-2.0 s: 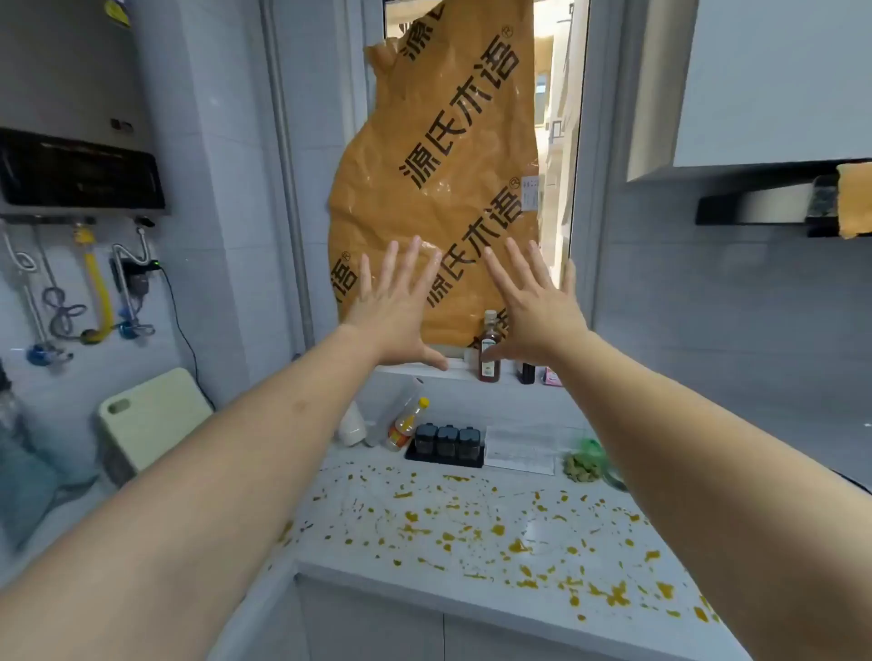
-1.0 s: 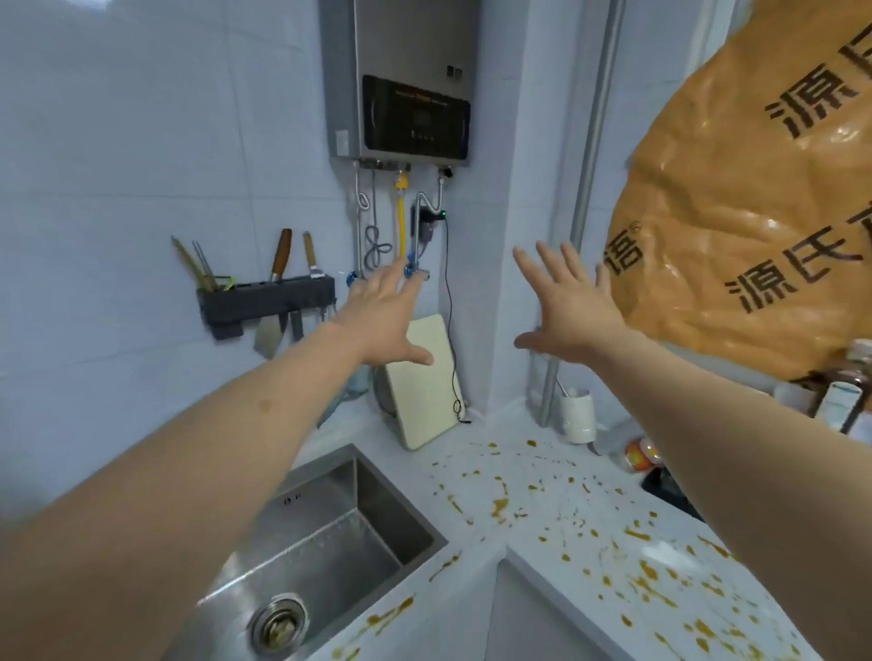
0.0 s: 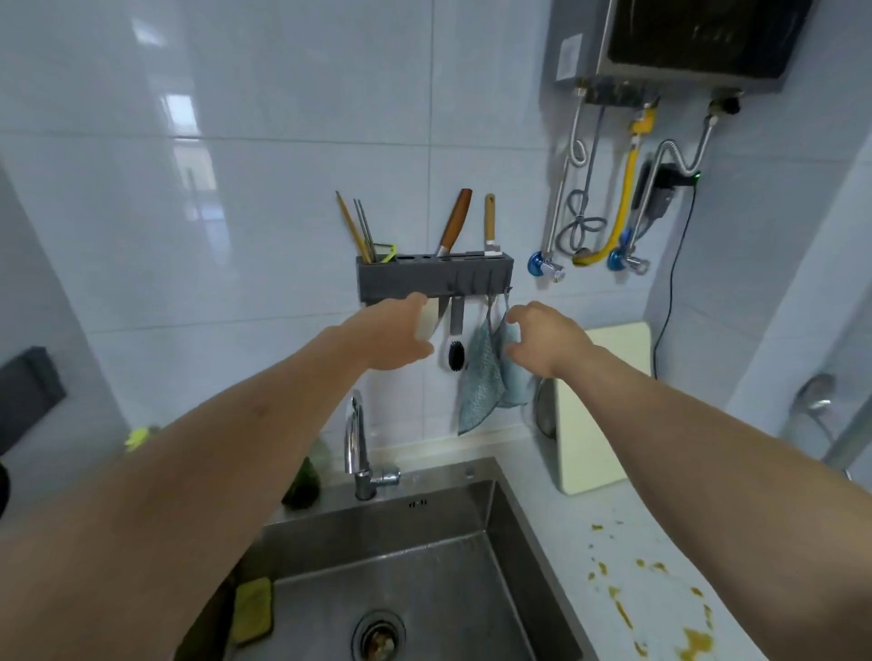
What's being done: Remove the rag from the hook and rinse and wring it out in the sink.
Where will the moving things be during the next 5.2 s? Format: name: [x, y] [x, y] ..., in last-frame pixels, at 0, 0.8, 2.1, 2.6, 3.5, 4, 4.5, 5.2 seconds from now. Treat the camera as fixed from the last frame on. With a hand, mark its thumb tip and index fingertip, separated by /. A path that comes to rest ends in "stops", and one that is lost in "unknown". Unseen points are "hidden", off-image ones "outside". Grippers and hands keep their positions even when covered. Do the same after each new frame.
blue-green woven rag: [478, 382] [485, 380] [418, 412] [385, 414] [344, 399] [358, 388] [361, 353] [354, 362]
left hand: [429, 347]/[419, 299] [449, 353]/[437, 332] [417, 386]/[408, 393] [378, 400]/[351, 422] [308, 415]/[308, 416] [290, 377]/[289, 370] [277, 361]/[280, 355] [345, 337]/[346, 338]
right hand: [511, 347]/[513, 327] [483, 324]/[491, 332] [438, 308]/[447, 324] [436, 354]/[447, 333] [396, 309]/[402, 346] [403, 329]/[407, 330] [421, 314]/[418, 311] [366, 325]/[352, 323]

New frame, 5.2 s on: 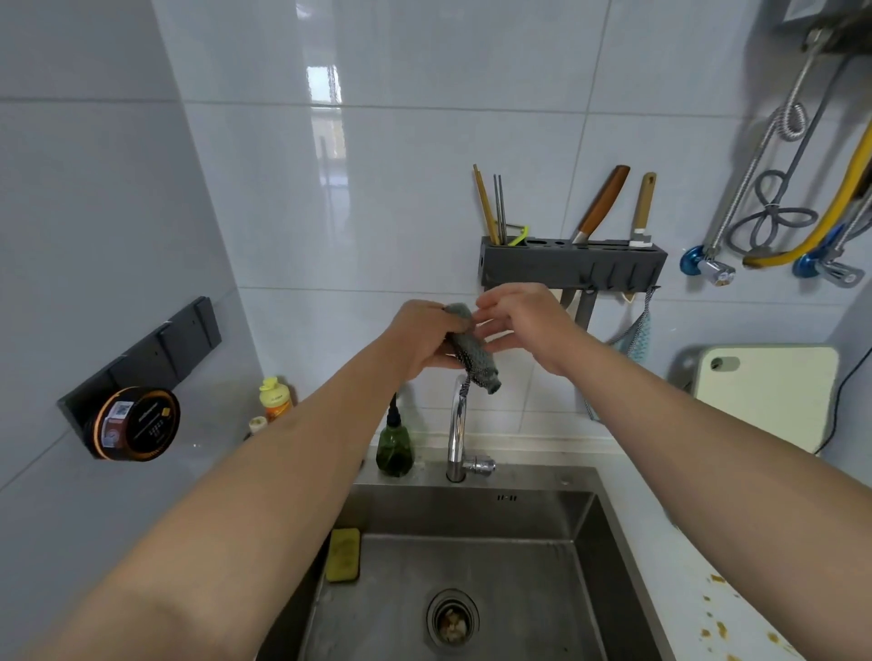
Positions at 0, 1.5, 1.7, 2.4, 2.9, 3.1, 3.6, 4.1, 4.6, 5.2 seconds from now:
blue-green woven rag: [471, 350] [400, 499] [425, 504] [461, 523] [433, 514] [430, 513] [439, 527] [458, 518] [427, 508] [477, 500]
left hand: [469, 325]/[469, 326] [396, 499]/[390, 495] [423, 504]/[416, 499] [460, 527]/[457, 511] [434, 530]/[427, 507] [430, 522]/[427, 508] [446, 527]/[438, 521] [446, 495]/[445, 472] [415, 481]/[428, 500] [462, 476]/[474, 480]
right hand: [494, 316]/[478, 311] [473, 501]/[464, 489] [492, 505]/[475, 469] [485, 505]/[464, 491] [442, 514]/[440, 516] [437, 511]/[441, 516] [450, 516]/[445, 514] [455, 483]/[450, 482] [426, 480]/[424, 479] [508, 486]/[500, 478]

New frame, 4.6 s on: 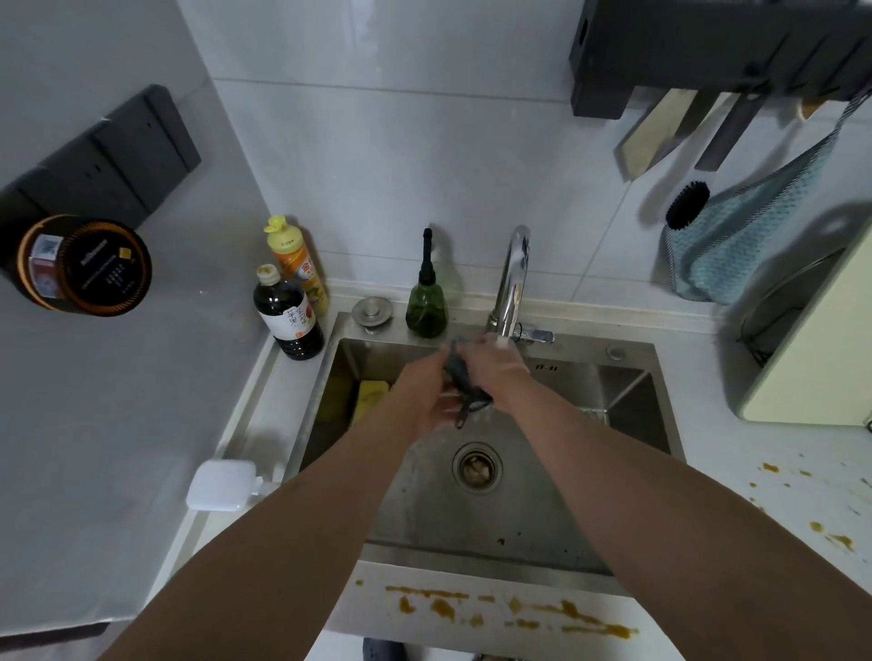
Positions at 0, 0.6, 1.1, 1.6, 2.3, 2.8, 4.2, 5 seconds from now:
blue-green woven rag: [463, 380] [520, 374] [489, 409] [502, 409] [554, 402] [619, 428] [589, 403] [589, 378]
left hand: [452, 352]/[465, 371] [505, 348]/[517, 352] [503, 405]/[500, 395] [509, 407]/[520, 402] [551, 391]/[548, 387] [613, 433]/[617, 446] [579, 406]/[592, 408] [593, 387]/[572, 391]
right hand: [464, 352]/[461, 349] [558, 363]/[551, 354] [540, 339]/[542, 336] [499, 366]/[486, 390] [540, 367]/[519, 376] [605, 400]/[603, 401] [589, 350]/[579, 351] [574, 344]/[575, 339]

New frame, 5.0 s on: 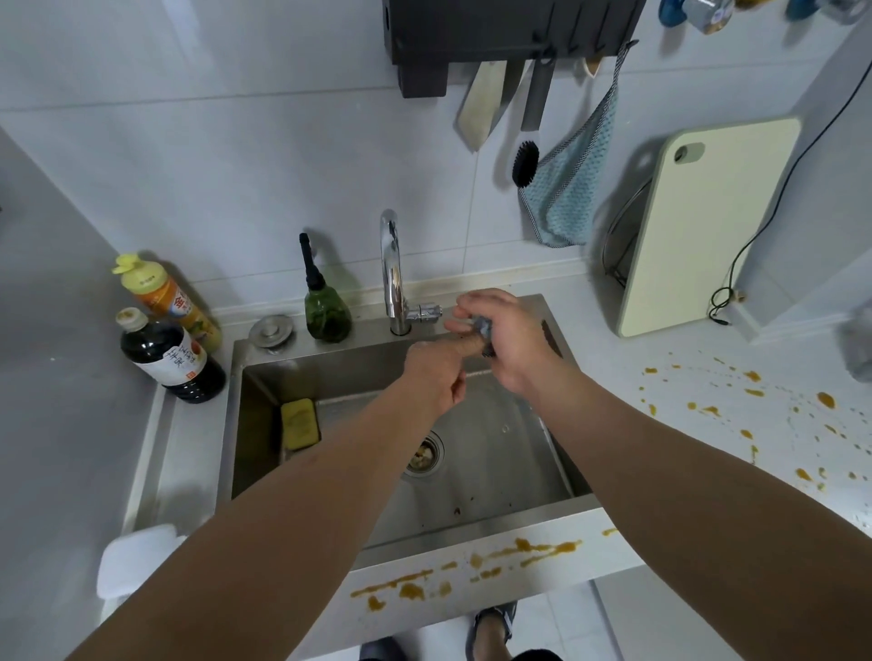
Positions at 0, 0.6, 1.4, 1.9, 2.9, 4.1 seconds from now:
blue-green woven rag: [481, 335] [508, 323] [502, 347] [501, 346] [479, 336] [529, 431]
left hand: [487, 342]/[472, 351] [472, 323]/[466, 331] [534, 317]/[510, 343] [522, 295]/[506, 327] [483, 287]/[474, 319] [545, 399]/[547, 415]
right hand: [459, 307]/[459, 303] [503, 290]/[493, 308] [469, 370]/[469, 360] [482, 304]/[469, 326] [475, 335]/[471, 327] [542, 444]/[527, 428]

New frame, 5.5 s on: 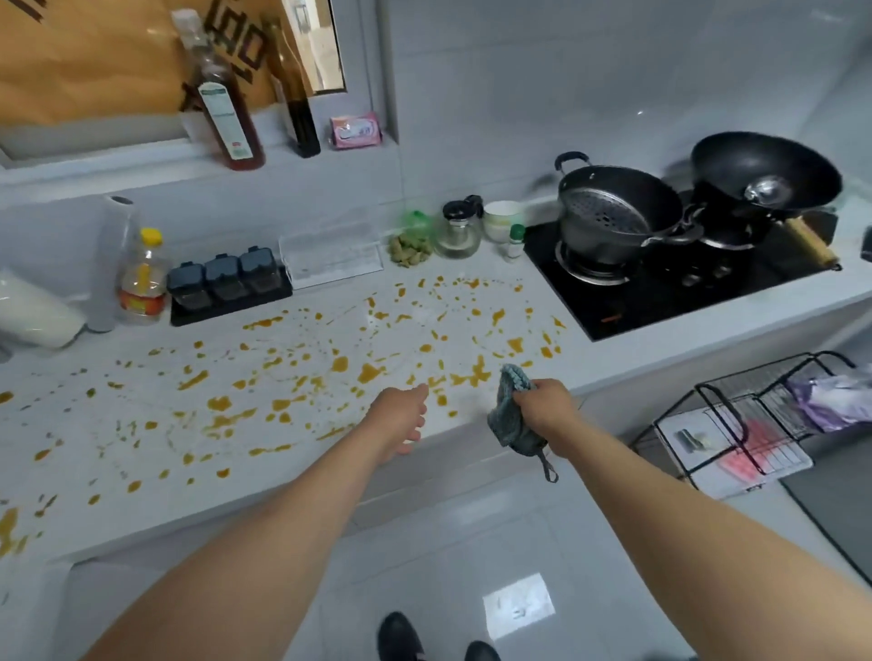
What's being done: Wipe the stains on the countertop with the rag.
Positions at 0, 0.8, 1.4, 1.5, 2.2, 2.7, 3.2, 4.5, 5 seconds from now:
blue-green woven rag: [515, 416] [525, 368] [476, 380] [459, 391] [489, 367] [468, 390] [502, 380] [495, 380] [520, 380]
left hand: [424, 385]/[427, 412] [411, 446]/[382, 438] [389, 460]/[357, 437] [387, 466]/[359, 433] [383, 468]/[358, 433] [384, 474]/[358, 433] [386, 472]/[359, 432] [391, 473]/[360, 431] [398, 477]/[360, 437]
right hand: [521, 396]/[521, 408] [528, 387]/[523, 375] [479, 400]/[476, 388] [468, 409]/[462, 394] [498, 381]/[495, 372] [475, 419]/[449, 397] [499, 406]/[497, 390] [481, 410]/[485, 381] [517, 405]/[522, 389]

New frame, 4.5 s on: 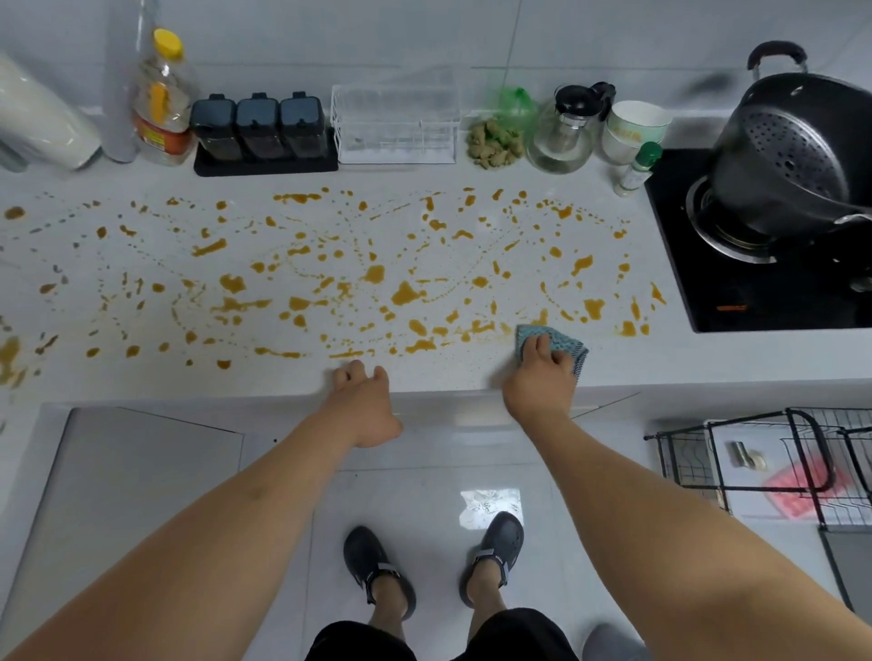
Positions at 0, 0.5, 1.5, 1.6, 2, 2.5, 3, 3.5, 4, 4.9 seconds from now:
blue-green woven rag: [550, 346] [583, 356] [575, 347] [561, 351] [423, 371] [628, 361] [652, 313] [659, 318] [607, 354] [651, 319]
left hand: [398, 424]/[375, 363] [405, 429]/[374, 369] [395, 427]/[376, 361] [395, 428]/[375, 363] [388, 418]/[375, 389] [496, 381]/[478, 393] [519, 374]/[455, 384] [518, 370]/[455, 377] [518, 375]/[466, 384] [517, 371]/[465, 386]
right hand: [523, 378]/[537, 343] [569, 386]/[580, 366] [575, 366]/[582, 353] [558, 378]/[569, 358] [435, 403]/[432, 382] [642, 391]/[634, 362] [655, 342]/[651, 322] [672, 346]/[658, 317] [621, 351]/[591, 348] [655, 355]/[653, 330]

